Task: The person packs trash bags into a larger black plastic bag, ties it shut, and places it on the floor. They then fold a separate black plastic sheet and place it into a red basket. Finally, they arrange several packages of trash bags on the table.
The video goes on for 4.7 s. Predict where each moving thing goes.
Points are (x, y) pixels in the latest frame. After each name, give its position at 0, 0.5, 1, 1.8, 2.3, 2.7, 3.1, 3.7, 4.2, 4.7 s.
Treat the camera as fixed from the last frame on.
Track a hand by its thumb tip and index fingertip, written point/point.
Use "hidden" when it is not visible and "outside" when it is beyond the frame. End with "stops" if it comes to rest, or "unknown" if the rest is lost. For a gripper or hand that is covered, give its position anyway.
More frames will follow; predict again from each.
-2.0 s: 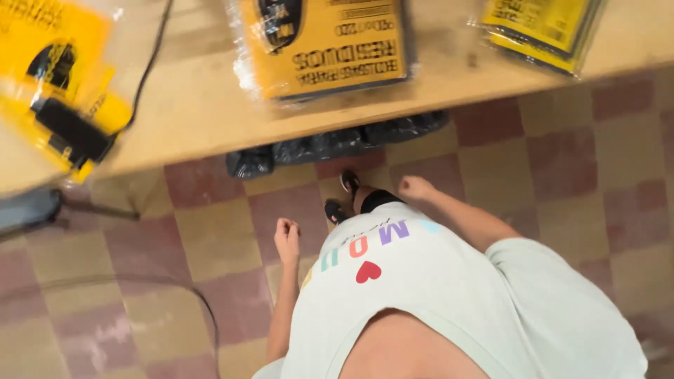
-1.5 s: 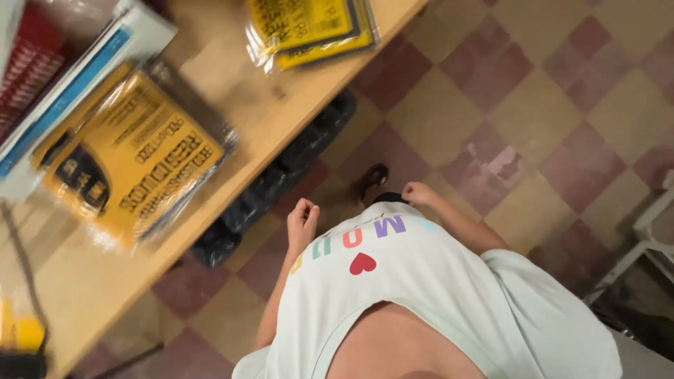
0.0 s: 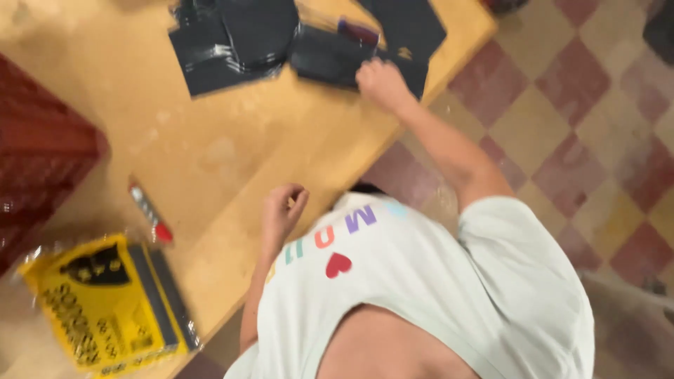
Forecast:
large black plastic bag: hidden (363, 45) (351, 48) (361, 45) (273, 142) (251, 206) (219, 240) (186, 326) (178, 283) (237, 239)
folded black plastic sheet: (342, 60) outside (377, 6) stops
left hand: (304, 193)/(305, 196) (358, 96)/(351, 72) (360, 97)/(352, 79) (328, 31)/(311, 24) (188, 231)/(188, 231) (169, 306)/(176, 312) (155, 344)/(150, 351) (191, 291)/(193, 291) outside (185, 251)/(177, 258)
right hand: (362, 79)/(366, 83) outside (361, 53)/(367, 51) (351, 66)/(338, 68) (358, 16)/(349, 14) (312, 93)/(306, 83) (296, 137)/(299, 137) (207, 293)/(201, 281) (204, 110)/(217, 112) (283, 281)/(214, 257)

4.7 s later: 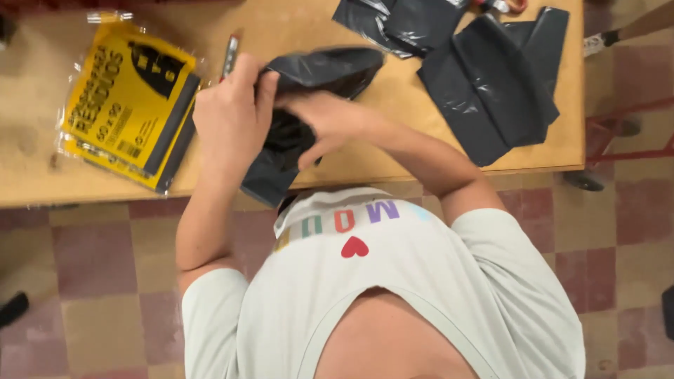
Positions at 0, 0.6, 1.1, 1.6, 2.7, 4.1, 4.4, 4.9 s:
large black plastic bag: (300, 105) (288, 92) (354, 125) (362, 97) (326, 114) (318, 99) (304, 89) (301, 87)
marker with red cap: (230, 56) (230, 56) (230, 56) (230, 56) (230, 56) (230, 56) (230, 56) (217, 62)
left hand: (265, 71)/(254, 72) (323, 166)/(307, 143) (265, 201)/(261, 189) (232, 130)/(248, 120) (270, 138)/(273, 125) (263, 85)/(259, 86) (230, 66)/(215, 52) (218, 76)/(204, 69)
right hand: (300, 167)/(267, 108) (341, 155)/(352, 141) (493, 62)/(491, 60) (485, 29)/(464, 16) (378, 117)/(376, 100) (344, 104)/(338, 65) (325, 115)/(323, 65) (325, 110)/(325, 66)

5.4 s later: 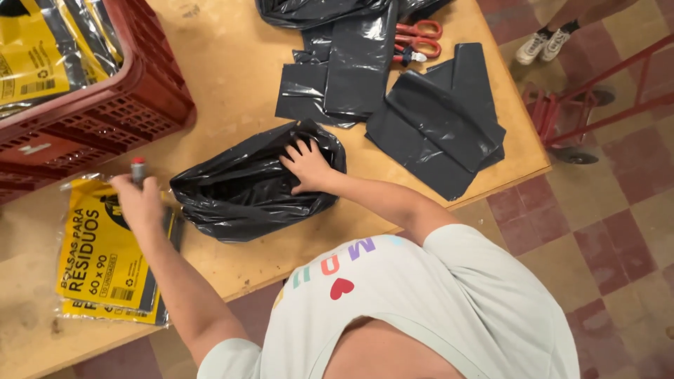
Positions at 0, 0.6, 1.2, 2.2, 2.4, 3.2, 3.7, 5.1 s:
large black plastic bag: (256, 181) (264, 183) (242, 183) (204, 177) stops
marker with red cap: (138, 175) (272, 129) (279, 67) (279, 67) (279, 67) (279, 67) (279, 67) hidden
yellow 60x90 trash bag packs: (111, 251) (111, 251) (111, 251) (85, 277) (90, 274) (78, 273) stops
left hand: (160, 180)/(142, 179) (266, 219)/(248, 206) (184, 304)/(181, 303) (84, 313)/(84, 323) (88, 303)/(98, 301) (100, 303)/(96, 315) (86, 292)/(71, 296) outside
right hand: (293, 191)/(280, 157) (283, 115)/(283, 115) (268, 182)/(261, 172) (142, 224)/(125, 200) (146, 223)/(130, 200) (107, 192)/(113, 188) (109, 240)/(127, 236) (47, 81)/(22, 57)

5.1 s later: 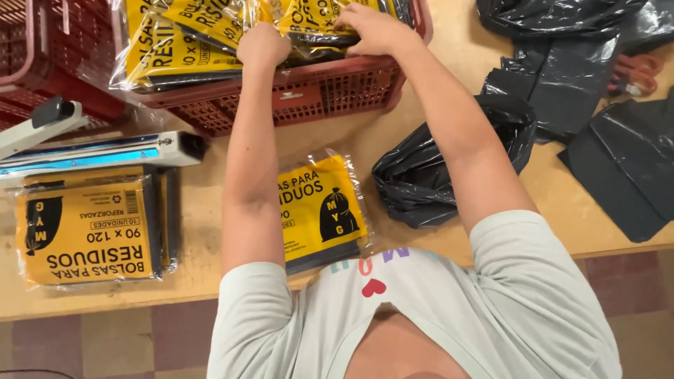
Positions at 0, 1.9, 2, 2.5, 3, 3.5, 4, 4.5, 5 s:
yellow 60x90 trash bag packs: (311, 19) (287, 234) (351, 197) (321, 218) (319, 218) (310, 220) (399, 220) (470, 218) (465, 218)
left hand: (283, 42)/(274, 52) (268, 260)/(261, 236) (279, 258)/(265, 241) (280, 268)/(268, 257) (266, 227)/(255, 232) (279, 236)/(263, 238) (365, 265)/(354, 257) (417, 215)/(409, 210) (459, 227)/(448, 201)
right hand: (346, 50)/(334, 25) (257, 189)/(279, 183) (261, 210)/(271, 197) (422, 240)/(428, 235) (369, 215)/(380, 205) (354, 210)/(363, 204) (412, 207)/(410, 198) (526, 214)/(537, 212) (469, 220)/(467, 200)

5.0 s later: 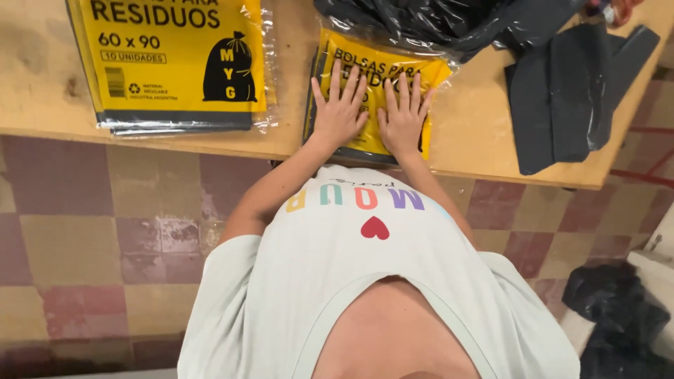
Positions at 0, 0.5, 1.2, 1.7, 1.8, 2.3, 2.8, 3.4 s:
yellow 60x90 trash bag packs: (166, 82) (166, 82) (166, 82) (166, 82) (166, 82) (166, 82) (166, 82) (156, 58)
yellow 60x90 trash bag packs: (174, 58) (174, 58) (172, 61) (175, 44) (230, 62) (392, 99) (380, 97) (376, 103)
left hand: (368, 110)/(365, 75) (366, 115)/(362, 80) (109, 58)/(96, 64) (119, 78)/(111, 74) (163, 102)/(156, 90) (342, 79)/(331, 76) (318, 73)/(297, 61) (116, 64)/(115, 67)
right hand: (380, 105)/(386, 79) (377, 105)/(395, 74) (231, 79)/(232, 40) (244, 78)/(273, 42) (286, 69)/(303, 48) (463, 98)/(453, 113) (446, 93)/(465, 90) (253, 69)/(254, 44)

